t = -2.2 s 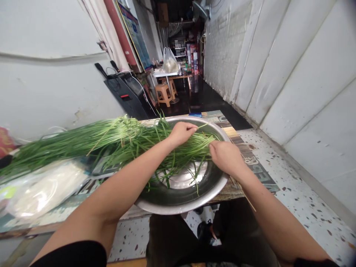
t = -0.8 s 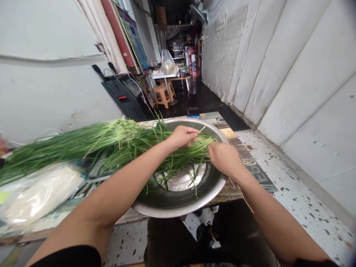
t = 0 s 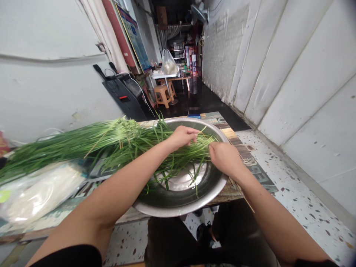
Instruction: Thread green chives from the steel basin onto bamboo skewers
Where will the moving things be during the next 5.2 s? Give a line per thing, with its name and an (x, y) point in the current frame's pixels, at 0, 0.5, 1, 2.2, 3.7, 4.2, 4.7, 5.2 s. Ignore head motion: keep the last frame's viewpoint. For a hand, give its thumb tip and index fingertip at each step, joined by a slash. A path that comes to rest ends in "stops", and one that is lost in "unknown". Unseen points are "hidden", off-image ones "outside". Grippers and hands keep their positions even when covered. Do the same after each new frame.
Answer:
single green chive stalk: (197, 133) (203, 140) hidden hidden hidden hidden hidden hidden
single green chive stalk: hidden hidden hidden hidden hidden (197, 143) (199, 132) (200, 132)
left hand: (197, 136)/(201, 133) (199, 144)/(205, 141) (196, 137)/(199, 138) (191, 146)/(193, 150) (201, 141)/(204, 138) (196, 145)/(197, 147) (198, 134)/(201, 131) (200, 131)/(201, 132)

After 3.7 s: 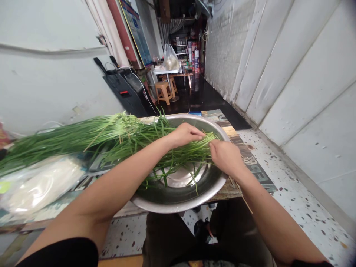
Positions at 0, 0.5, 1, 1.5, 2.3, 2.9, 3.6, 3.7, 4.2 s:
single green chive stalk: hidden (197, 140) (200, 130) (200, 129) (200, 130) hidden hidden hidden hidden
left hand: (201, 138)/(205, 136) (196, 142)/(197, 144) (198, 131)/(202, 129) (200, 129)/(202, 129) (201, 129)/(202, 129) (196, 128)/(199, 127) (194, 132)/(196, 134) (195, 130)/(198, 130) (202, 132)/(203, 131)

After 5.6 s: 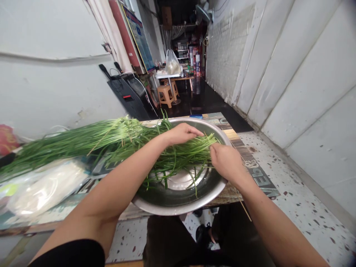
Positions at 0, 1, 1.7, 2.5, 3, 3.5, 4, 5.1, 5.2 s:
single green chive stalk: hidden (202, 130) (203, 133) (203, 132) (203, 133) (205, 137) hidden hidden hidden
left hand: (196, 137)/(203, 136) (203, 133)/(204, 132) (203, 135)/(204, 134) (203, 135)/(204, 134) (203, 135)/(204, 136) (201, 135)/(204, 136) (206, 140)/(206, 138) (194, 143)/(197, 142) (195, 143)/(198, 143)

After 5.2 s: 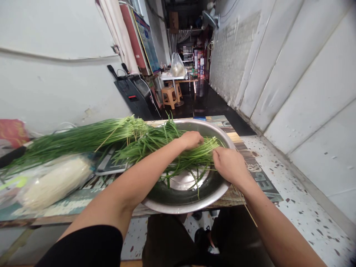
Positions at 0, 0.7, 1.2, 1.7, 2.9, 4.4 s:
left hand: (198, 145)/(202, 144) (203, 135)/(205, 134) stops

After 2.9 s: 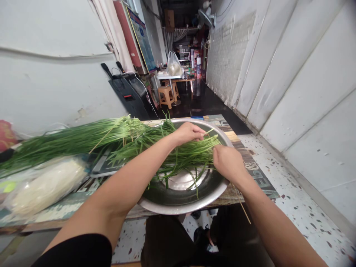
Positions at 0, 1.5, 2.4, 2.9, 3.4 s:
bamboo skewer with threaded chives: (207, 146) (207, 146) (207, 146) (208, 144) (200, 125)
left hand: (204, 137)/(207, 135) (203, 135)/(205, 135) (203, 136)/(207, 135) (205, 140)/(209, 138) (196, 141)/(195, 136)
right hand: (217, 150)/(216, 156) (216, 151)/(215, 156) (216, 150)/(216, 156) (217, 149)/(216, 154) (219, 124)/(216, 124)

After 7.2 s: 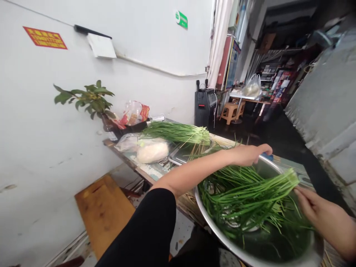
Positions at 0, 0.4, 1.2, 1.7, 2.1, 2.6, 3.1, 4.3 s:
steel basin of chives: (256, 215) (244, 203) stops
left hand: (253, 159)/(271, 156) (264, 166)/(263, 167) (269, 170)/(272, 170) (269, 172)/(272, 172) (270, 172)/(273, 173) (270, 172)/(272, 173) (270, 172)/(272, 172) (273, 174)/(272, 172)

